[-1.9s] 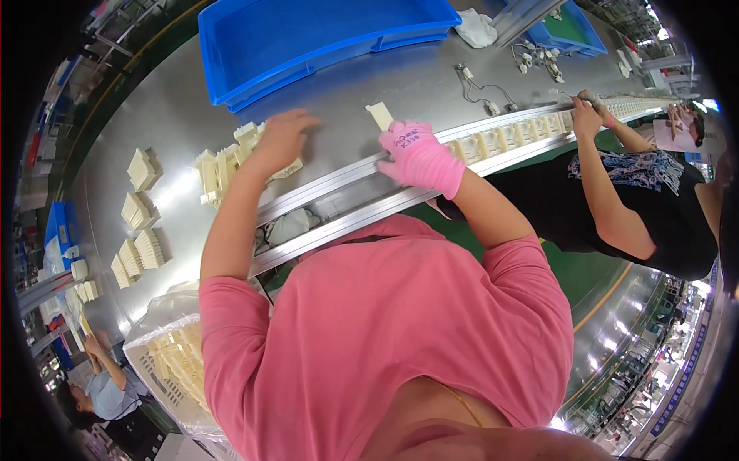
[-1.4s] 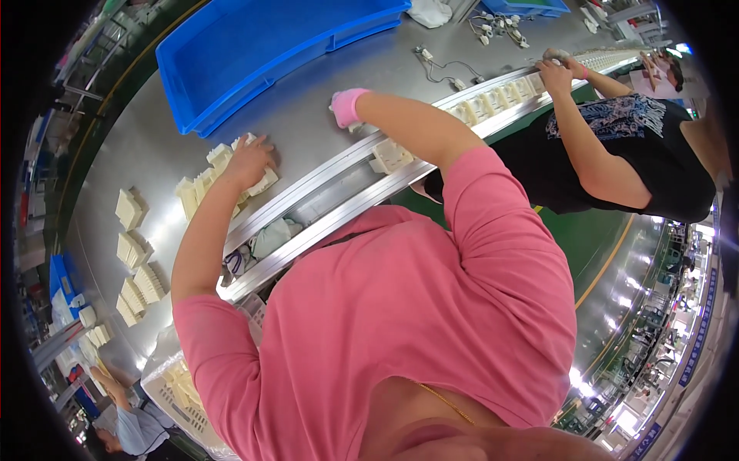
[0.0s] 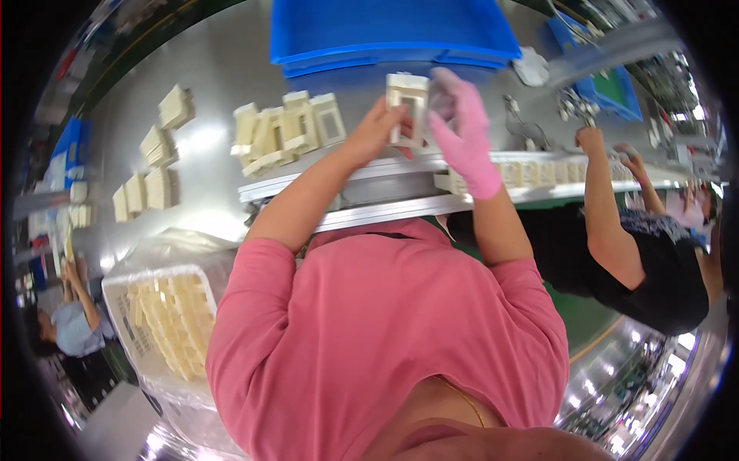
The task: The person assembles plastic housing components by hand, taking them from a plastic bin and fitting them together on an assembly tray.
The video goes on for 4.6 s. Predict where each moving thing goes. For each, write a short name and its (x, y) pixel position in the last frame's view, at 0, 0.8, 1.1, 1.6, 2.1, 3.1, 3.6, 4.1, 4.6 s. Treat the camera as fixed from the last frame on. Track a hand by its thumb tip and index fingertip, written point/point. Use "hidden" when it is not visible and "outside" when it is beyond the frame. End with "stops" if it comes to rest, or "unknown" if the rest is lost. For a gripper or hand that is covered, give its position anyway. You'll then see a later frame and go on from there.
cream plastic housing frame: (406, 109) (429, 183) hidden hidden hidden (449, 180) stops
cream plastic housing frame: (328, 119) (328, 119) (328, 119) (328, 119) (328, 119) (328, 119) (331, 115) (392, 99) (401, 100)
stack of cream plastic covers: (176, 107) (176, 103) (183, 109) (194, 106) (350, 78) (414, 118) stops
left hand: (403, 102)/(405, 97) (186, 109)/(177, 88) (169, 118)/(170, 88) (207, 114)/(184, 106) (357, 90)/(344, 70) (298, 80)/(321, 65) (322, 102)/(328, 93) (390, 90)/(393, 94) (390, 98)/(398, 88)
right hand: (429, 115)/(432, 77) (435, 180)/(428, 148) (375, 198)/(370, 162) (370, 195)/(366, 160) (383, 109)/(399, 82) (437, 115)/(449, 97) (444, 111)/(453, 100) (417, 123)/(419, 132) (410, 121)/(419, 92)

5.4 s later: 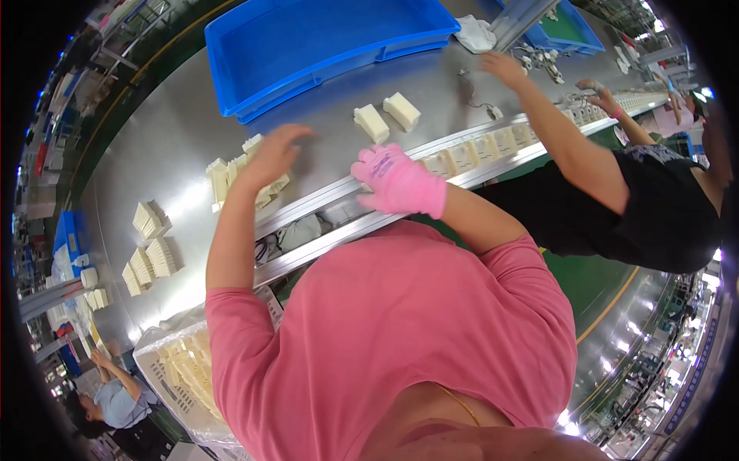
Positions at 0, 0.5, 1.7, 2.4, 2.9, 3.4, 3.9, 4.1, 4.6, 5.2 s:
cream plastic housing frame: (372, 184) (390, 187) (390, 187) (390, 187) (390, 187) (390, 187) (390, 187) (390, 187) (390, 187) hidden
cream plastic housing frame: (268, 171) (292, 136) (342, 126) (351, 196) (362, 199) (362, 199) (362, 199) (362, 199) (362, 199) hidden
cream plastic housing frame: hidden hidden (263, 159) (267, 161) (287, 118) (319, 120) (326, 114) (328, 113) (330, 139) (302, 209)
cream plastic cover: hidden hidden hidden hidden hidden (377, 101) (334, 127) (334, 127) hidden hidden
left hand: (293, 157)/(311, 136) (281, 130)/(285, 120) (342, 121)/(349, 115) (264, 143)/(258, 131) (286, 95)/(287, 73) (314, 112)/(316, 110) (315, 117)/(325, 108) (315, 115)/(327, 104) (328, 139)/(341, 137) (298, 205)/(290, 186)
right hand: (361, 196)/(356, 178) (397, 111)/(401, 97) (357, 137)/(346, 107) (334, 205)/(338, 180) (399, 117)/(405, 102) (375, 102)/(383, 101) (339, 134)/(341, 102) (339, 132)/(340, 100) (344, 138)/(328, 103) (298, 234)/(305, 211)

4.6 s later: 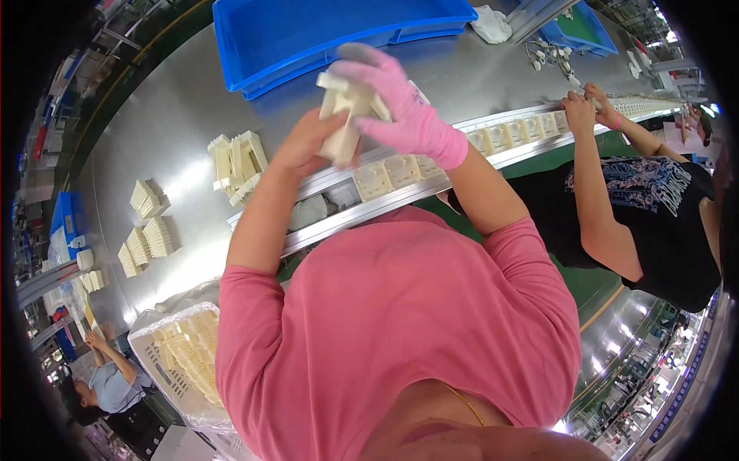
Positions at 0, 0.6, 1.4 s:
cream plastic housing frame: (344, 115) (307, 188) (396, 166)
left hand: (339, 115)/(352, 115) (303, 184)/(296, 164) (391, 172)/(384, 142)
right hand: (358, 115)/(344, 78) (302, 213)/(310, 190) (391, 182)/(391, 165)

